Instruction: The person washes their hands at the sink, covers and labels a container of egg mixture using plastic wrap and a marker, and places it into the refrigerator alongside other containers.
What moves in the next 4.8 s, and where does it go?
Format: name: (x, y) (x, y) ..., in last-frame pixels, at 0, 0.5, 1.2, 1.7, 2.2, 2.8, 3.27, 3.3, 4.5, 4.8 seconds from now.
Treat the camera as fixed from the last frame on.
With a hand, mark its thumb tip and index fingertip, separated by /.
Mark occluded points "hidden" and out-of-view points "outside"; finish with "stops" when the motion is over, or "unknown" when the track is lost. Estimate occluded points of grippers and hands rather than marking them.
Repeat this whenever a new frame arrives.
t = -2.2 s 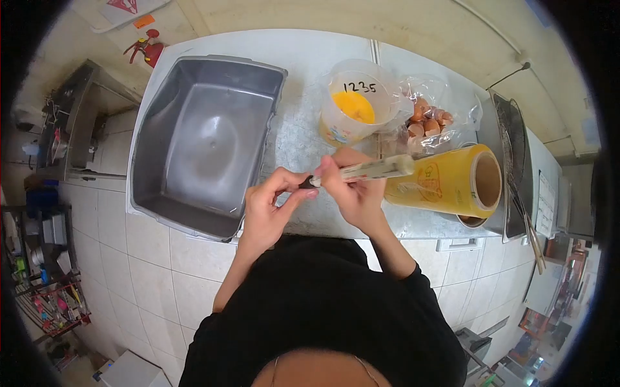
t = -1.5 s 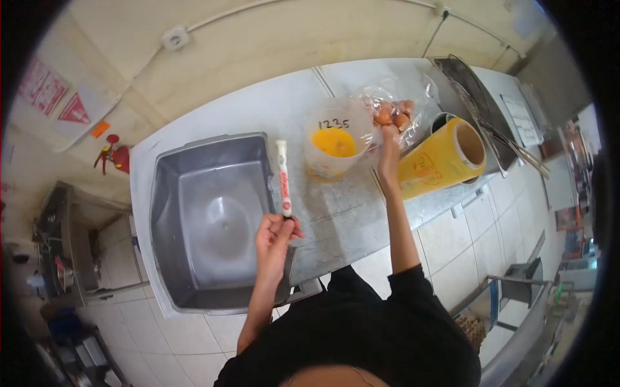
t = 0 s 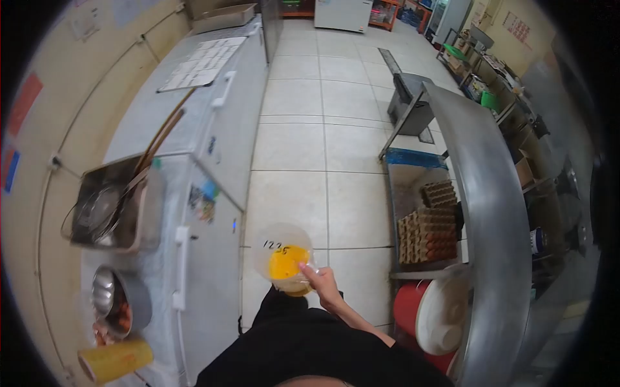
small egg jug marked 1235 in bold: (286, 259) (391, 77) (396, 32) (400, 20) (404, 9) (409, 7) (412, 3) (413, 3) (417, 3) (418, 4)
left hand: (178, 373)/(176, 377) (284, 139)/(280, 143) (328, 78)/(323, 82) (359, 32)/(358, 33) (386, 6)/(386, 7) (394, 2)/(395, 3) outside outside/(401, 0) outside outside
right hand: (300, 263)/(300, 278) (402, 86)/(402, 91) (402, 34)/(401, 37) (404, 20)/(406, 23) (407, 10)/(408, 12) (412, 7)/(412, 9) (415, 4)/(414, 4) stops

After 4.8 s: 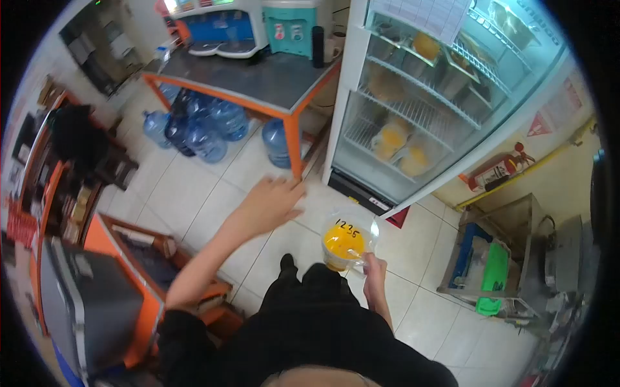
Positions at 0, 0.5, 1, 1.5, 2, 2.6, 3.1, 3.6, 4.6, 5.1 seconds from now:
small egg jug marked 1235 in bold: (348, 240) (326, 153) (296, 124) (313, 163) (357, 206) (353, 226) (366, 222) (374, 216) stops
glass refrigerator door: (426, 102) (433, 94) (484, 167) (458, 244) (432, 210) stops
large egg jug with loose plastic wrap: hidden hidden hidden hidden hidden (383, 112) (382, 92) (384, 84) (379, 99) (380, 99)
left hand: (302, 211)/(301, 195) (360, 59)/(365, 57) (357, 116)/(372, 118) (333, 159)/(337, 159) (386, 107)/(385, 103) (384, 101)/(383, 100) (373, 74)/(378, 77) (374, 71)/(379, 73) (378, 85)/(373, 82) (376, 80)/(382, 79)
right hand: (367, 252)/(365, 260) (333, 167)/(329, 175) (294, 144)/(297, 148) (310, 181)/(309, 185) (354, 214)/(354, 223) (351, 240)/(349, 242) (367, 235)/(367, 237) (375, 226)/(374, 225) stops

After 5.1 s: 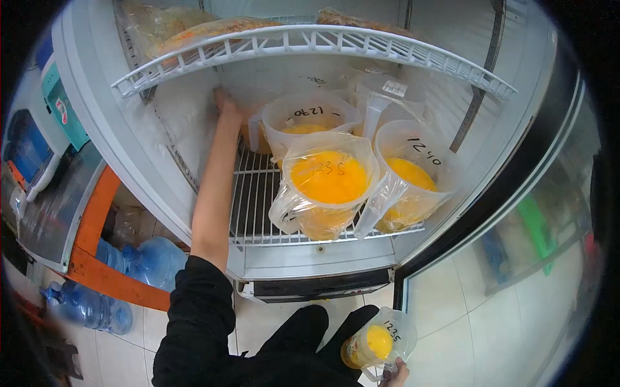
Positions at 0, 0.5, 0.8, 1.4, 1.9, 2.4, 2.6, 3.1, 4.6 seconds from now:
small egg jug marked 1235 in bold: (381, 341) (382, 345) (382, 343) (378, 343) (372, 340) (368, 345) (367, 345) (370, 352) (373, 336)
large egg jug with loose plastic wrap: (250, 114) (248, 98) (255, 96) (257, 116) (250, 126) (247, 125) (248, 129) (245, 140) (220, 172)
left hand: (217, 78)/(231, 74) (229, 71)/(232, 67) (239, 75)/(232, 68) (227, 79)/(237, 74) (227, 112)/(216, 111) (234, 110)/(212, 107) (244, 115)/(216, 108) (242, 126)/(225, 100) (336, 82)/(342, 62)
right hand: (400, 360)/(394, 356) (401, 363)/(393, 361) (399, 362)/(391, 360) (398, 360)/(390, 357) (393, 359)/(390, 357) (386, 364)/(386, 365) (385, 363)/(384, 365) (387, 372)/(386, 372) (387, 355)/(380, 359)

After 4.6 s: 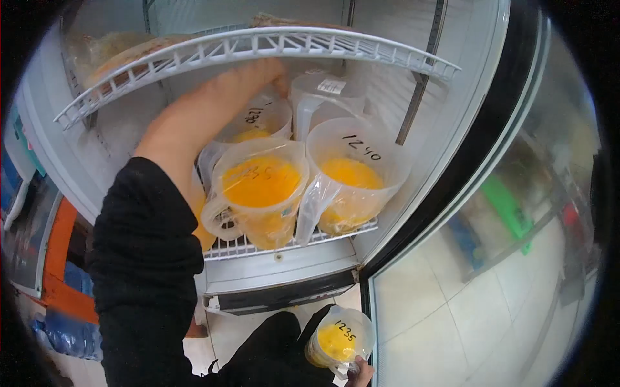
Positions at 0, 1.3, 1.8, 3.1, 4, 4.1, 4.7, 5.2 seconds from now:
small egg jug marked 1235 in bold: (340, 340) (346, 335) (349, 342) (344, 338) (344, 342) (344, 342) (344, 338) (346, 355)
egg jug marked 1230: (254, 124) (249, 122) (252, 125) (242, 116) (243, 117) (242, 117) (212, 145) (212, 145)
left hand: (276, 88)/(283, 67) (267, 101)/(254, 80) (274, 128)/(288, 67) (269, 82)/(258, 73) (274, 105)/(260, 85) (274, 106)/(256, 88) (272, 83)/(265, 84) (269, 196)/(259, 109)
right hand: (358, 357)/(352, 361) (368, 350)/(365, 349) (371, 357)/(366, 358) (361, 356)/(355, 360) (358, 360)/(355, 371) (359, 360)/(356, 369) (362, 355)/(361, 358) (366, 375)/(362, 373)

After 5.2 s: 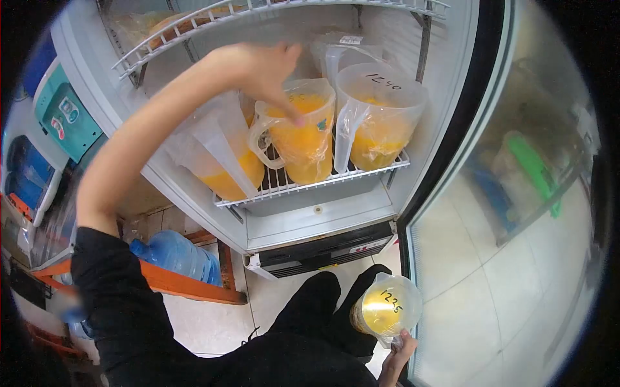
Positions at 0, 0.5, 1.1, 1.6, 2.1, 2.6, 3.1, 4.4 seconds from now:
small full egg jug with faint writing: (301, 132) (301, 132) (301, 132) (300, 126) (293, 112) (280, 86) (284, 75) hidden
large egg jug with white sticker: (349, 53) (351, 53) (353, 53) (341, 58) (341, 58) (341, 58) (341, 58) (296, 94)
left hand: (305, 117)/(288, 54) (383, 41)/(353, 22) (349, 53)/(337, 58) (318, 127)/(266, 97) (315, 116)/(289, 111) (290, 81)/(277, 78) (298, 85)/(277, 84) (305, 96)/(290, 105)
right hand: (406, 330)/(401, 329) (405, 331)/(400, 330) (410, 326)/(410, 328) (414, 322)/(413, 323) (414, 329)/(413, 327) (412, 328)/(411, 329) (410, 333)/(409, 332) (407, 333)/(406, 334)

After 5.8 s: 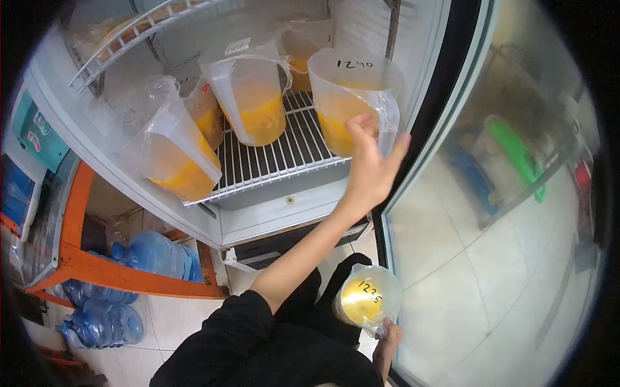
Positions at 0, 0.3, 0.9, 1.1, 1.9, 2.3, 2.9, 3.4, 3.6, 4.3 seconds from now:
small egg jug marked 1235 in bold: (368, 298) (368, 300) hidden hidden hidden hidden hidden hidden hidden (314, 301)
large egg jug marked 1240: (354, 102) (343, 114) (307, 219) (313, 283) (275, 248) (262, 249) (250, 292) (264, 306) (277, 304) (334, 256)
clear egg jug with white sticker: (300, 53) (300, 53) (300, 53) (300, 53) (300, 53) (290, 46) (299, 96) (246, 121) (256, 120) (222, 137)
left hand: (407, 133)/(374, 115) (355, 110)/(331, 107) (181, 210)/(195, 186) (222, 244)/(219, 237) (205, 237)/(204, 246) (206, 262)/(195, 252) (199, 297)/(188, 284) (215, 309)/(201, 297) (230, 309)/(216, 294) (293, 251)/(276, 244)
right hand: (390, 319)/(385, 323) (388, 321)/(383, 325) (349, 274)/(344, 277) (342, 273)/(340, 276) (306, 52)/(302, 47) (298, 29)/(300, 41) (328, 63)/(326, 82) (231, 93)/(230, 115) (208, 91)/(211, 116) (206, 181)/(245, 162)

